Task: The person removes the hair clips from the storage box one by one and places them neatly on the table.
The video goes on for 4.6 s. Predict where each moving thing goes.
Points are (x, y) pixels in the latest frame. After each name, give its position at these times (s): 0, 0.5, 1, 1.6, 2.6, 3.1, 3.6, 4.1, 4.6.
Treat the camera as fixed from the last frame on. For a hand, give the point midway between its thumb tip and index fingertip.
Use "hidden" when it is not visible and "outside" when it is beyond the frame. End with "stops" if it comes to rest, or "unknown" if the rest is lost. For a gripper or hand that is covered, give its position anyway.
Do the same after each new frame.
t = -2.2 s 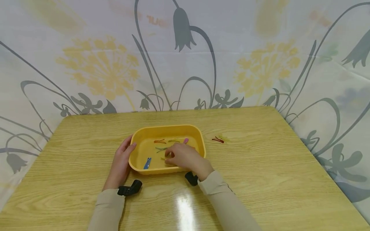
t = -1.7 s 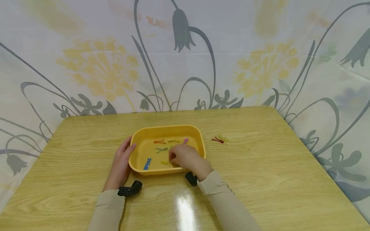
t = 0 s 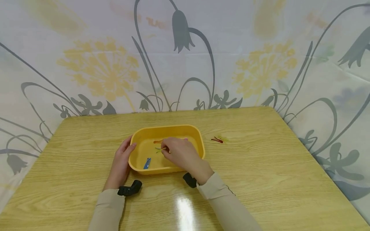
yellow hair clip: (160, 149) (163, 145) (168, 141) (177, 133) (197, 127) (203, 127) (208, 128) (211, 129) (215, 130)
right hand: (165, 150) (167, 147) (172, 142) (180, 134) (200, 126) (206, 126) (211, 127) (215, 129) (218, 129)

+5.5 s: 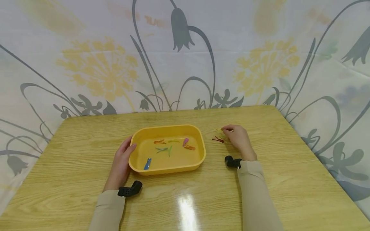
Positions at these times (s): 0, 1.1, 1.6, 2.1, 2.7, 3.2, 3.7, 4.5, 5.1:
right hand: (224, 128) (224, 132) (224, 133) (224, 133) (226, 126) (222, 125) (216, 123) (204, 124) (197, 127)

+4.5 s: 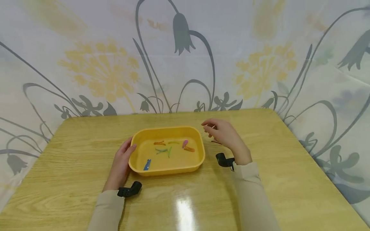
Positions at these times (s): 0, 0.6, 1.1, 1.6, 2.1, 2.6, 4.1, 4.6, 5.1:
right hand: (203, 126) (197, 129) (192, 128) (186, 128) (182, 128) (164, 135) (148, 156) (147, 161) (150, 164)

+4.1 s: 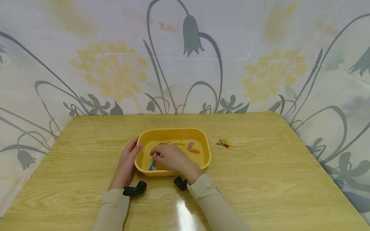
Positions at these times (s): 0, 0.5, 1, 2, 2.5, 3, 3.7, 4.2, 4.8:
blue hair clip: (153, 165) (153, 165) (152, 168) (153, 158) (152, 155) (154, 155) (162, 148) (168, 145) (180, 136)
right hand: (154, 156) (153, 161) (155, 164) (158, 158) (157, 155) (158, 153) (166, 150) (171, 147) (184, 139)

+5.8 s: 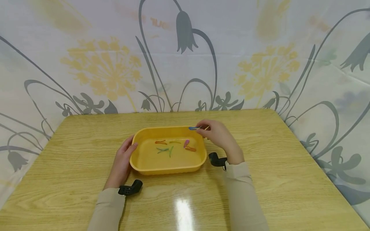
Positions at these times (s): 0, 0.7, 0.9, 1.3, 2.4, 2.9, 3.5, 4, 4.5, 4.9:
blue hair clip: (194, 128) (205, 126) (208, 127) (211, 128) (221, 132) (223, 133) (224, 133) stops
right hand: (197, 130) (208, 128) (210, 128) (214, 129) (224, 130) (227, 132) (227, 133) (227, 134) (228, 129) (220, 130)

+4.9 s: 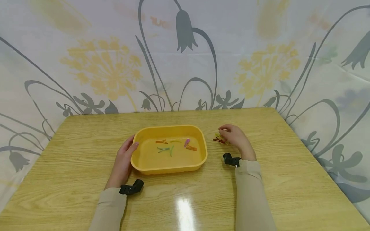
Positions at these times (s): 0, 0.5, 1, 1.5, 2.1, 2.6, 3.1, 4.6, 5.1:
orange hair clip: (191, 148) (191, 148) (191, 148) (191, 148) (191, 148) (189, 147) (189, 147) (195, 132) (199, 130)
right hand: (221, 129) (214, 129) (202, 132) (198, 138) (190, 143) (188, 147) (189, 147) (194, 134) (198, 131)

